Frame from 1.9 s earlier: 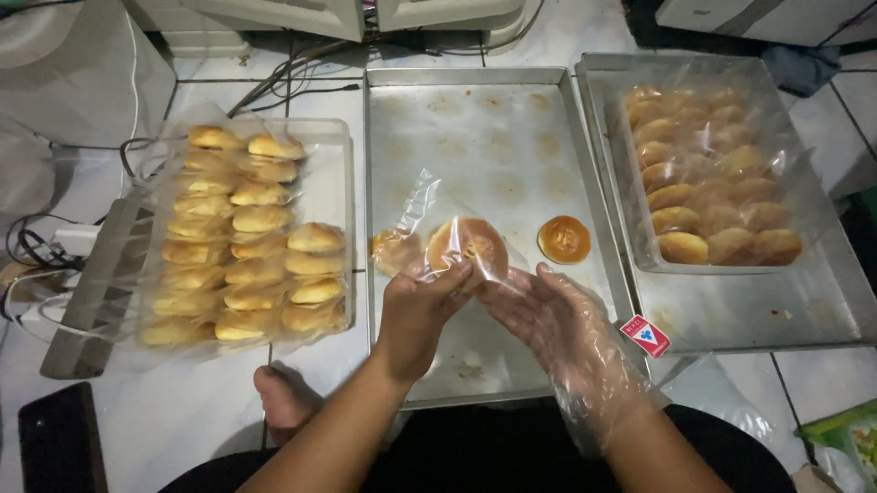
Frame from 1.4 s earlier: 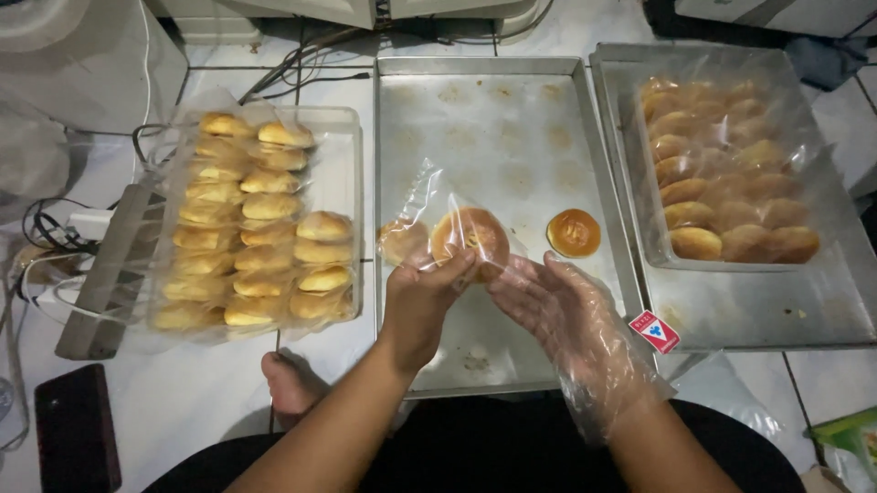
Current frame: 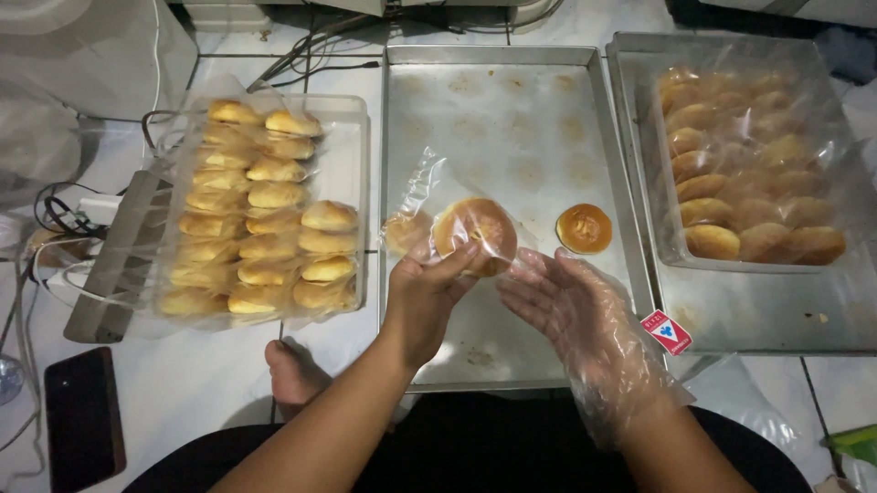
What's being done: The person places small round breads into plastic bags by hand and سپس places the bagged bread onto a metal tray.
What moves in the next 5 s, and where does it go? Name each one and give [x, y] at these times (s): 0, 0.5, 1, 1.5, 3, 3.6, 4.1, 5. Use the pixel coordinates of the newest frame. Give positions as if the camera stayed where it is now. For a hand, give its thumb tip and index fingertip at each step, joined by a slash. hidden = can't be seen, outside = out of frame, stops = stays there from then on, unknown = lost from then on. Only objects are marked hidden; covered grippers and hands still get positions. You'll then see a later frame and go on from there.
left hand: [484, 242]/[467, 230] [478, 238]/[467, 224] [487, 247]/[478, 234] [484, 245]/[473, 244] [504, 251]/[484, 251] [490, 254]/[474, 248] [480, 254]/[482, 248] [489, 262]/[472, 247]
right hand: [563, 244]/[524, 249] [537, 271]/[525, 250] [521, 272]/[523, 243] [507, 273]/[518, 231] [516, 264]/[517, 248] [526, 242]/[519, 235] [576, 234]/[506, 241] [519, 258]/[501, 246]

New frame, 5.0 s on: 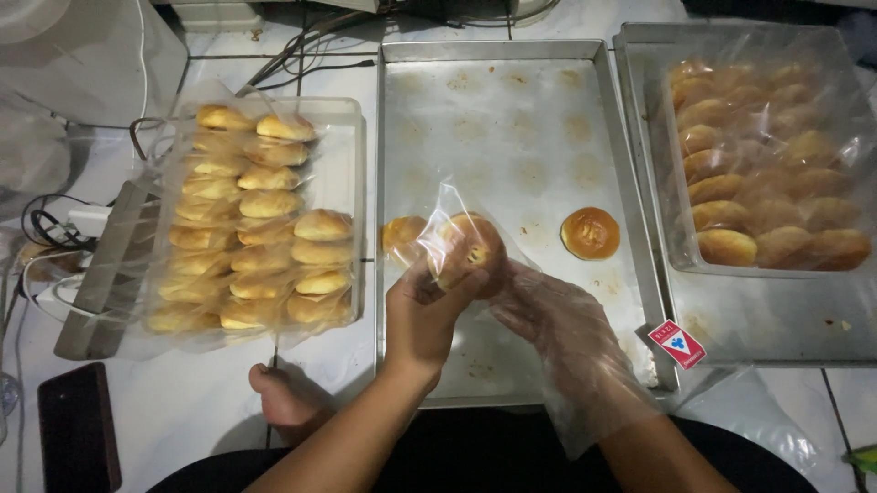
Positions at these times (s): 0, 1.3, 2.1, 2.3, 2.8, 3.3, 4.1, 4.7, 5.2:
round golden bread bun: [467, 253] [475, 255] [488, 262] [489, 262] [490, 266] [490, 266] [500, 267] [506, 260] [509, 257]
small clear plastic bag: [463, 241] [471, 243] [481, 249] [484, 249] [488, 255] [488, 257] [498, 256] [506, 250] [510, 246]
left hand: [485, 279]/[467, 262] [493, 279]/[475, 272] [504, 289]/[489, 267] [506, 289]/[492, 272] [512, 300]/[498, 284] [514, 291]/[499, 280] [476, 267]/[480, 248] [482, 279]/[492, 257] [485, 287]/[497, 265]
right hand: [516, 276]/[498, 261] [558, 244]/[507, 249] [580, 239]/[490, 238] [586, 241]/[495, 236] [592, 238]/[501, 241] [577, 234]/[496, 238] [617, 238]/[516, 235] [630, 238]/[528, 225] [650, 232]/[529, 205]

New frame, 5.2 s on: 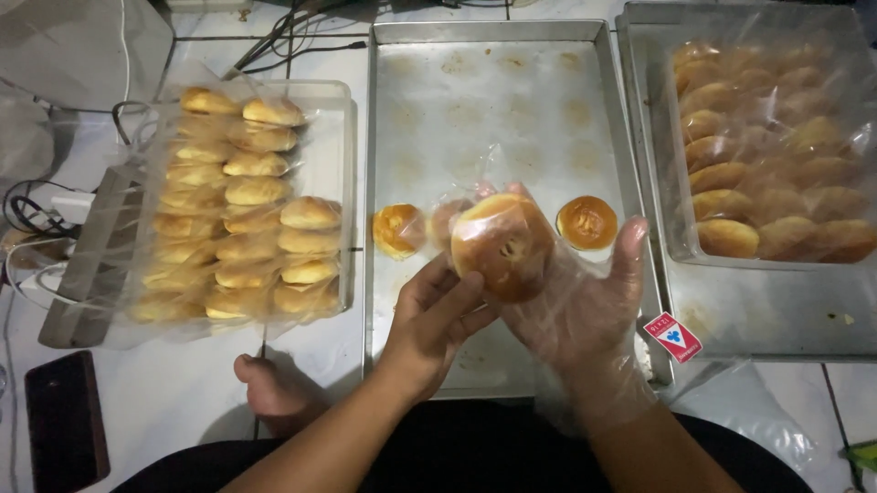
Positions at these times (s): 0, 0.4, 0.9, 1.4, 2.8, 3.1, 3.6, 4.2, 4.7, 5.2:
left hand: [476, 279]/[491, 255] [492, 296]/[498, 257] [504, 312]/[504, 272] [510, 323]/[498, 251] [517, 324]/[497, 272] [521, 329]/[496, 263] [525, 325]/[502, 257] [524, 325]/[511, 287] [519, 315]/[503, 281] [521, 317]/[497, 286]
right hand: [651, 224]/[523, 194] [648, 220]/[515, 186] [655, 219]/[513, 184] [658, 218]/[514, 185] [628, 222]/[492, 203] [633, 223]/[502, 192] [636, 231]/[520, 189] [617, 234]/[500, 196] [605, 235]/[498, 203] [573, 243]/[494, 213]

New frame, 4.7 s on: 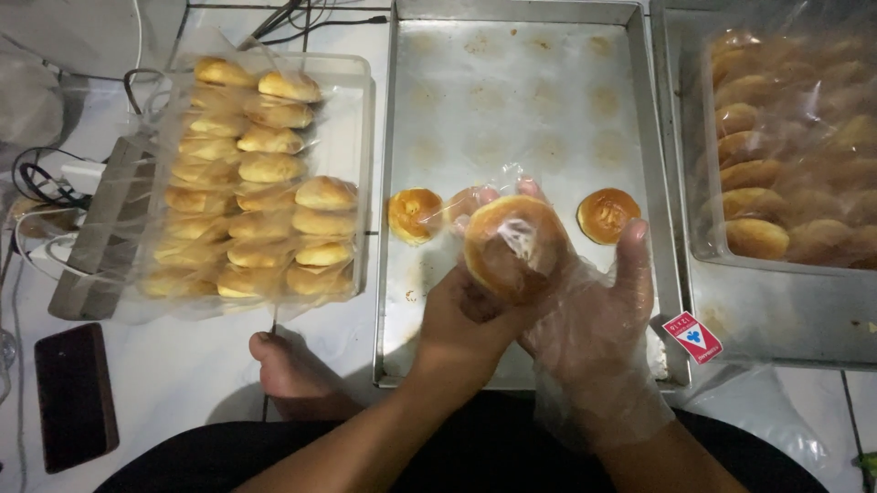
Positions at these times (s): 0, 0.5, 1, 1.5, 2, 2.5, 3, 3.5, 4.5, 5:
round golden bread bun: [517, 249] [519, 247] [509, 247] [500, 244] [496, 242] [474, 230] [456, 223] [459, 229] [448, 220] [450, 216]
small clear plastic bag: [514, 241] [516, 240] [508, 240] [500, 239] [497, 237] [480, 228] [461, 223] [468, 232] stops
left hand: [538, 310]/[522, 274] [540, 312]/[515, 279] [538, 306]/[522, 271] [532, 298]/[508, 283] [525, 297]/[503, 269] [503, 284]/[486, 254] [487, 267]/[478, 244] [478, 254]/[484, 239] [465, 244]/[468, 226] [476, 250]/[473, 233]
right hand: [640, 232]/[524, 193] [605, 238]/[519, 203] [611, 249]/[538, 226] [648, 226]/[503, 197] [640, 227]/[493, 200] [624, 234]/[484, 197] [616, 229]/[487, 204] [540, 248]/[503, 227] [543, 254]/[514, 248] [527, 259]/[496, 245]

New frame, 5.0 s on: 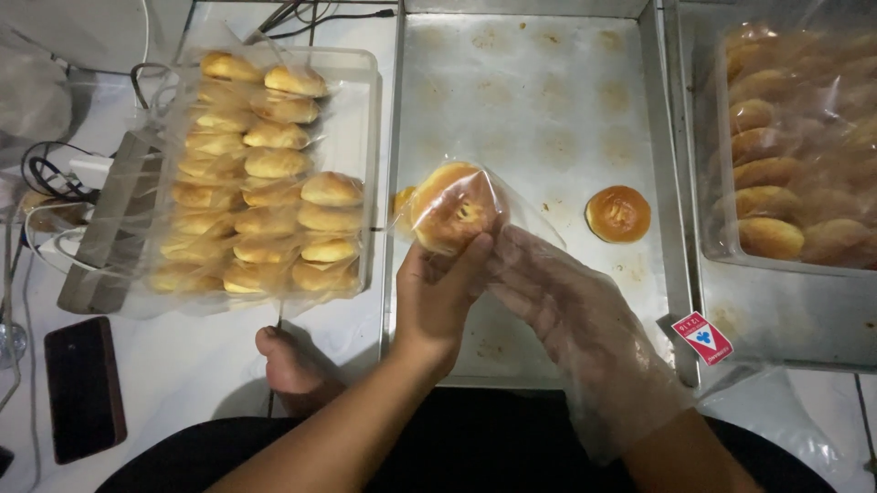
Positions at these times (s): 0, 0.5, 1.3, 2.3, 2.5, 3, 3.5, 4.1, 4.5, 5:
round golden bread bun: [456, 210] [464, 206] [453, 206] [480, 218] [488, 234] [480, 247] [469, 232] [475, 234] [475, 233] [486, 249]
small clear plastic bag: [476, 219] [479, 217] [472, 214] [504, 218] [512, 234] [508, 245] [499, 227] [503, 226] [508, 229] [524, 245]
left hand: [482, 244]/[479, 227] [486, 243]/[498, 239] [464, 236]/[472, 234] [456, 225]/[480, 220] [453, 233]/[488, 231] [476, 249]/[484, 245] [473, 248]/[477, 224] [478, 252]/[479, 220] [475, 250]/[480, 215] [484, 268]/[488, 245]
right hand: [534, 253]/[503, 239] [548, 240]/[516, 228] [539, 263]/[517, 232] [565, 248]/[564, 234] [572, 253]/[569, 250] [577, 263]/[567, 243] [614, 269]/[608, 225] [573, 284]/[571, 277] [582, 278]/[580, 265] [622, 250]/[637, 181]

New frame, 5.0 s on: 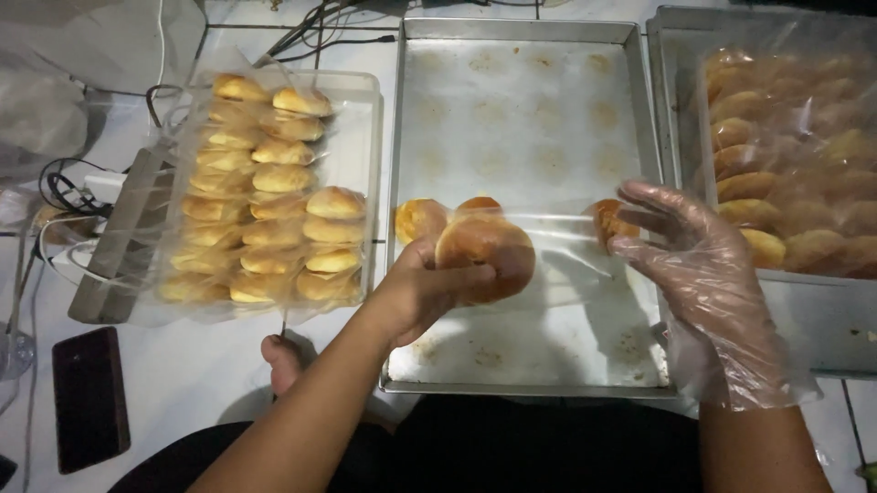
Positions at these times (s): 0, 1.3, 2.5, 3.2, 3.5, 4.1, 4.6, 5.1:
round golden bread bun: [485, 257] [502, 274] [493, 268] [489, 266] [484, 264] [483, 261] [469, 245] [469, 245]
small clear plastic bag: [521, 253] [525, 268] [521, 266] [519, 266] [515, 264] [516, 261] [501, 240] [500, 241]
left hand: [483, 275]/[487, 254] [474, 238]/[495, 221] [502, 292]/[505, 269] [510, 297]/[499, 262] [502, 296]/[503, 266] [501, 295]/[501, 265] [479, 268]/[481, 238] [480, 262]/[481, 229]
right hand: [613, 257]/[627, 193] [599, 246]/[607, 229] [585, 247]/[552, 256] [596, 240]/[546, 248] [579, 253]/[531, 265] [601, 259]/[545, 260] [627, 239]/[615, 216] [577, 289]/[573, 271]

